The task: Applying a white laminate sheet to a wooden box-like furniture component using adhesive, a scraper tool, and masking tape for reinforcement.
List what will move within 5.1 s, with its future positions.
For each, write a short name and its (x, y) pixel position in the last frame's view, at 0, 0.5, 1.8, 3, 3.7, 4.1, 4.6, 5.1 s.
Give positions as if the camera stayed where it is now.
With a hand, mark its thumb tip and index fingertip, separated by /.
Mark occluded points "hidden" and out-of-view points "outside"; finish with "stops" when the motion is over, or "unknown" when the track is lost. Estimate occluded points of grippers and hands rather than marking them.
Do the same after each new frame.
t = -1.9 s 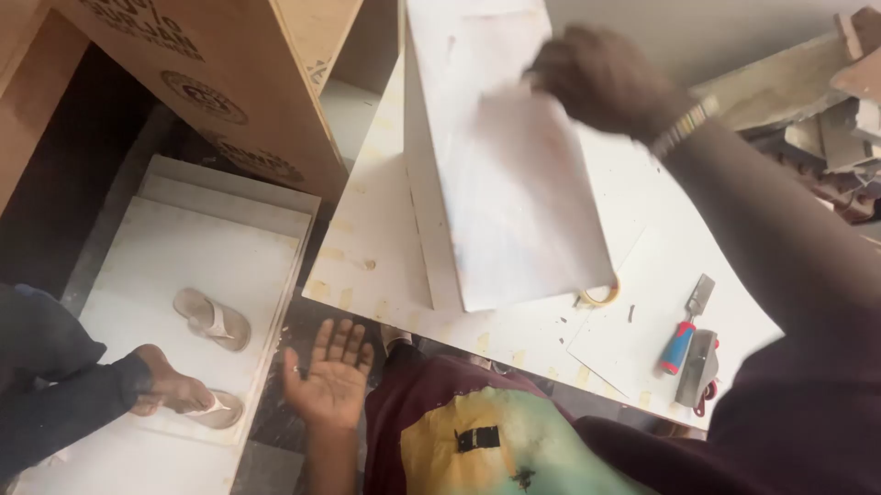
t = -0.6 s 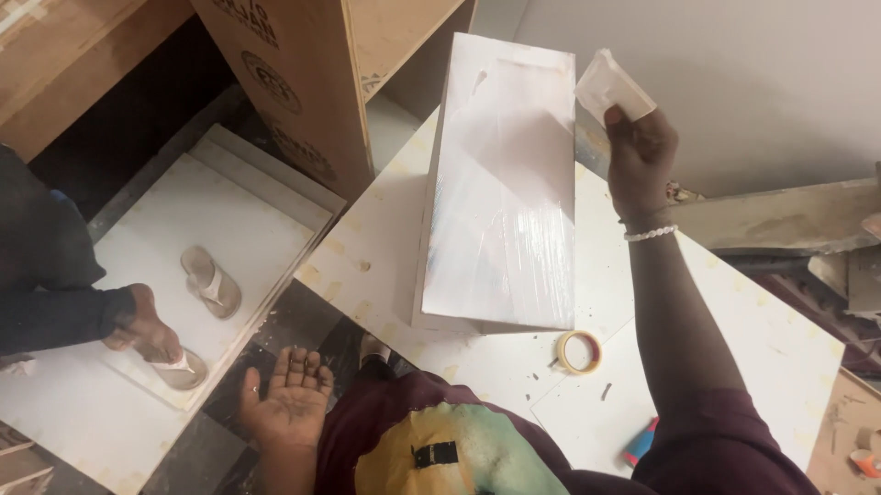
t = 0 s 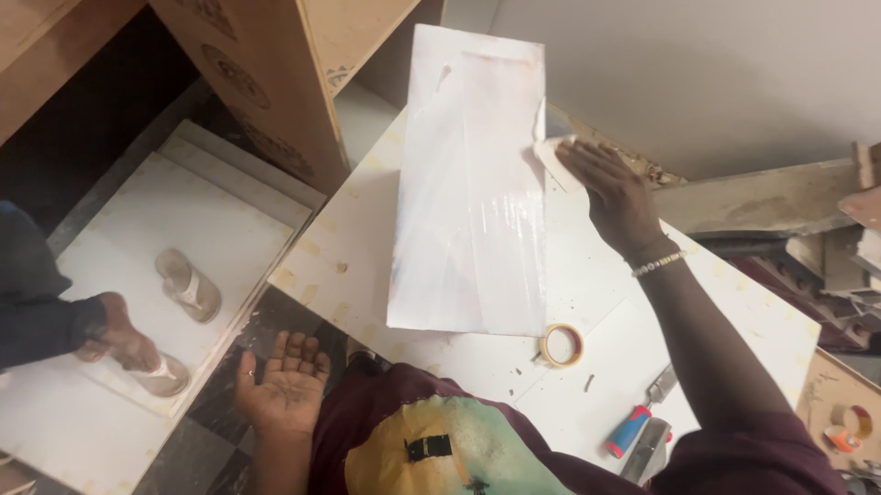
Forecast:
white laminated wooden box: (471, 182) (471, 182) (471, 182) (471, 182) (471, 182) (447, 225) (383, 201) (405, 195)
flat white glue spreader: (557, 159) (542, 74) (425, 190) hidden (559, 454) (588, 441) (552, 321) (537, 154)
left hand: (245, 352)/(284, 335) (251, 337)/(292, 320) (305, 280)/(342, 281) (222, 284)/(259, 279) (327, 358)/(373, 343) (294, 337)/(396, 320) (176, 325)/(267, 291) (206, 320)/(289, 298)
right hand: (588, 171)/(558, 152) (568, 73)/(555, 68) (481, 217)/(454, 198) unknown

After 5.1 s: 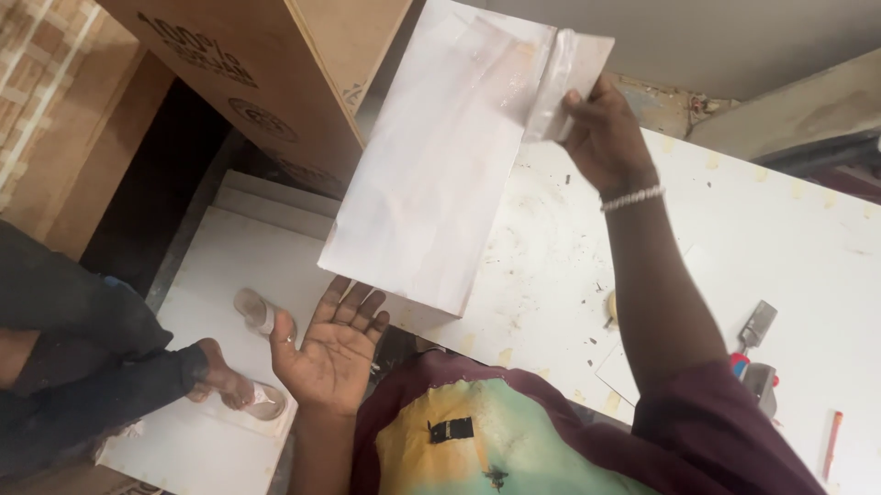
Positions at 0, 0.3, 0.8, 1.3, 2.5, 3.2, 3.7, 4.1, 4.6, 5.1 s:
white laminated wooden box: (438, 158) (435, 166) (434, 178) (419, 169) stops
flat white glue spreader: (569, 85) (571, 212) (558, 27) (541, 91) (501, 11) (459, 30) outside (198, 193) (248, 310) (637, 211)
left hand: (278, 311)/(346, 280) (298, 292)/(350, 267) (374, 288)/(409, 276) (300, 278)/(342, 269) (303, 263)/(343, 258) (293, 264)/(331, 254) (292, 262)/(327, 250) (286, 297)/(319, 284) (314, 300)/(338, 298) (327, 318)/(336, 320)
right hand: (563, 99)/(549, 70) (576, 228)/(563, 206) (583, 72)/(578, 53) (593, 115)/(573, 91) (550, 15)/(552, 20) (518, 70)/(514, 65) (501, 20)/(499, 12) (387, 230)/(371, 219) (428, 349)/(397, 330) (639, 226)/(631, 195)

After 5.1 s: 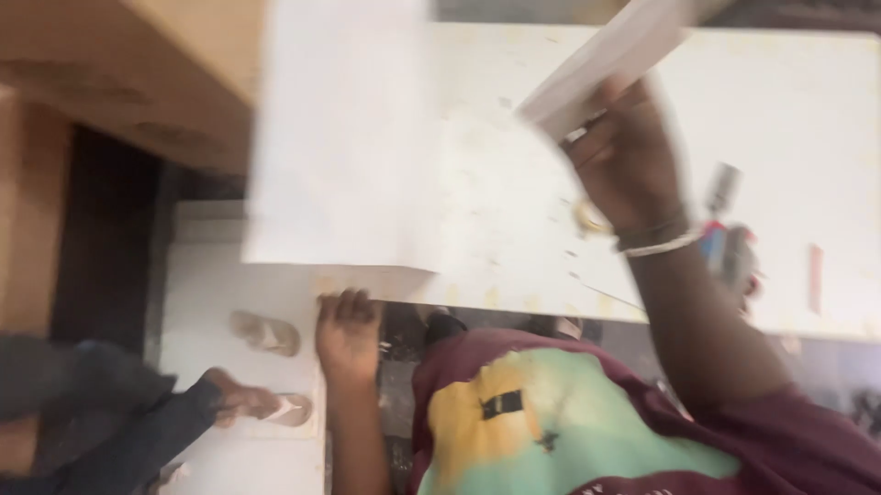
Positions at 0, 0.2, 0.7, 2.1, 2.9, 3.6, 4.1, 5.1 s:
flat white glue spreader: (603, 66) (628, 236) outside hidden outside stops
white laminate sheet with grey back: (660, 242) (660, 242) (660, 242) (660, 242) (660, 242) (660, 242) (660, 242) (642, 200)
left hand: (326, 303)/(335, 302) (359, 348)/(372, 359) (632, 215)/(633, 228) (644, 308)/(642, 318) (541, 289)/(532, 287) (620, 286)/(626, 279) (568, 251)/(557, 242) (585, 248)/(581, 228)
right hand: (610, 101)/(594, 74) (636, 251)/(619, 234) outside outside (695, 273)/(675, 263) (602, 222)/(582, 207) (612, 285)/(663, 289) (631, 263)/(673, 271)

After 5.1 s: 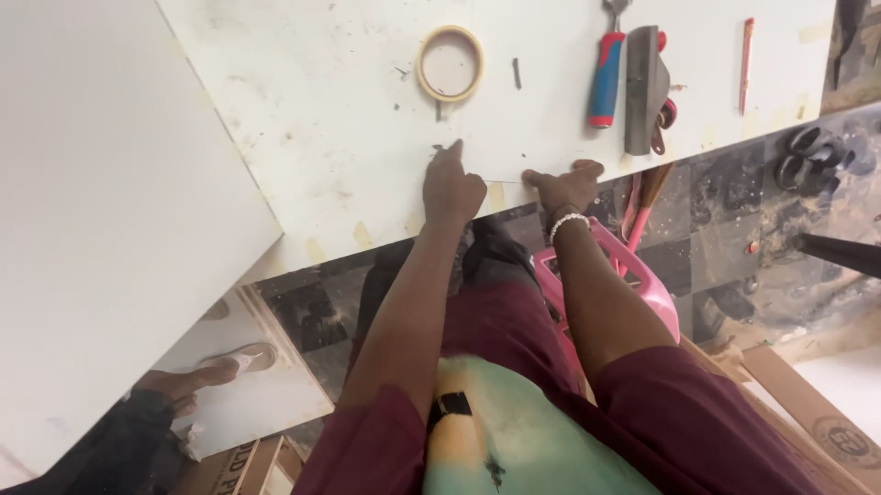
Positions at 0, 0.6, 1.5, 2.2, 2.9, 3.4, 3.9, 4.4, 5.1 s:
white laminate sheet with grey back: (523, 89) (532, 71) (534, 113) (500, 26) (587, 30) (457, 76) (462, 161) (452, 159) (457, 141)
left hand: (467, 173)/(461, 142) (509, 197)/(496, 180) (596, 168)/(547, 93) (774, 198)/(779, 27) (660, 51)/outside (360, 33)/outside (412, 95)/(433, 37) (415, 151)/(378, 93) (540, 121)/outside
right hand: (529, 172)/(582, 166) (555, 186)/(551, 181) (614, 184)/(622, 138) (785, 165)/(740, 161) (829, 214)/(716, 113) (550, 335)/(534, 246) (516, 411)/(446, 280) (457, 415)/(394, 332) (605, 63)/(545, 75)

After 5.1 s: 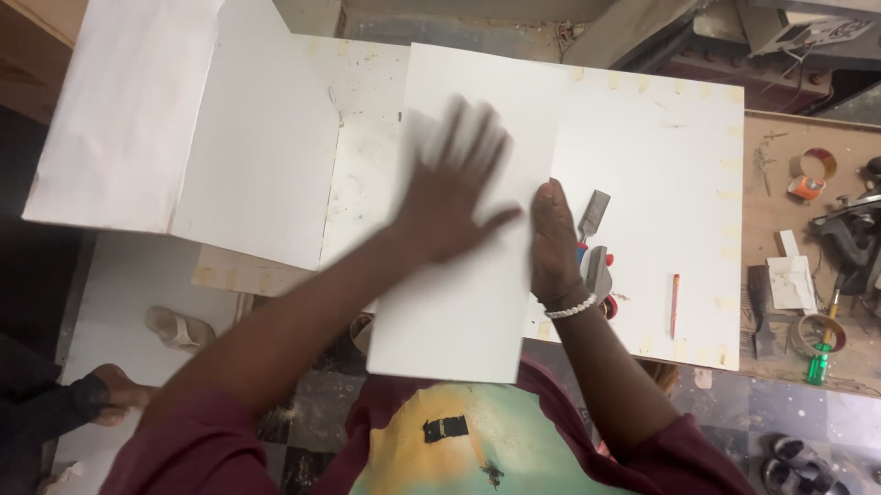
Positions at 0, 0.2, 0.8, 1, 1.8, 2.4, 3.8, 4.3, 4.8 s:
white laminate sheet with grey back: (465, 213) (478, 209) (435, 200) (432, 222) (452, 238) (459, 248) (231, 160) (256, 165) (91, 33)
left hand: (510, 209)/(493, 131) (543, 315)/(530, 231) (434, 229)/(478, 250) (436, 246)/(463, 278) (521, 324)/(506, 252) (419, 211)/(415, 201) (341, 236)/(329, 185) (167, 215)/(191, 171) (68, 181)/(64, 105)
right hand: (546, 189)/(518, 191) (558, 199)/(537, 187) (435, 213)/(464, 171) (449, 191)/(485, 168) (505, 195)/(497, 204) (425, 299)/(431, 239) (370, 310)/(347, 264) (388, 234)/(401, 214) (210, 178)/(238, 124)

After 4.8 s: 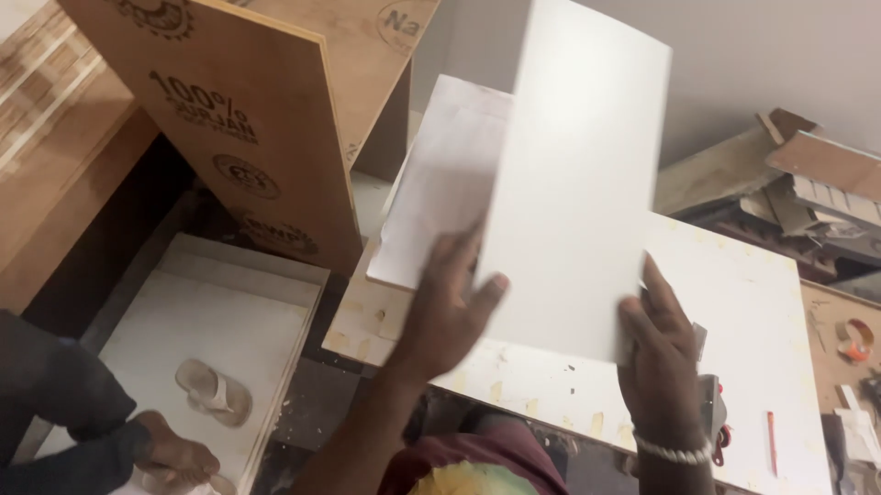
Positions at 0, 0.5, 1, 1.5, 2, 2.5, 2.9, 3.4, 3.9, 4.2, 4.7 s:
white laminated wooden box: (440, 179) (440, 179) (440, 179) (440, 179) (440, 179) (440, 179) (440, 179) (440, 179) (440, 179) (418, 265) (403, 260)
white laminate sheet with grey back: (575, 179) (476, 210) (477, 219) (463, 247) (456, 260) (448, 264) (440, 262) (440, 262) (440, 262) (417, 254) (373, 237)
left hand: (507, 287)/(491, 216) (409, 265)/(392, 220) (403, 262)/(389, 220) (393, 262)/(395, 221) (385, 260)/(394, 222) (389, 255)/(396, 232) (339, 291)/(322, 231) (293, 419)/(281, 277) (457, 477)/(474, 475) (504, 407)/(471, 385) (398, 372)/(386, 350)
right hand: (623, 306)/(630, 261) (529, 281)/(543, 239) (520, 296)/(537, 254) (513, 297)/(534, 260) (509, 298)/(527, 258) (508, 295)/(526, 261) (584, 347)/(583, 315) outside/(313, 423) (636, 398)/(666, 346) (614, 383)/(615, 360) (571, 321)/(562, 309)

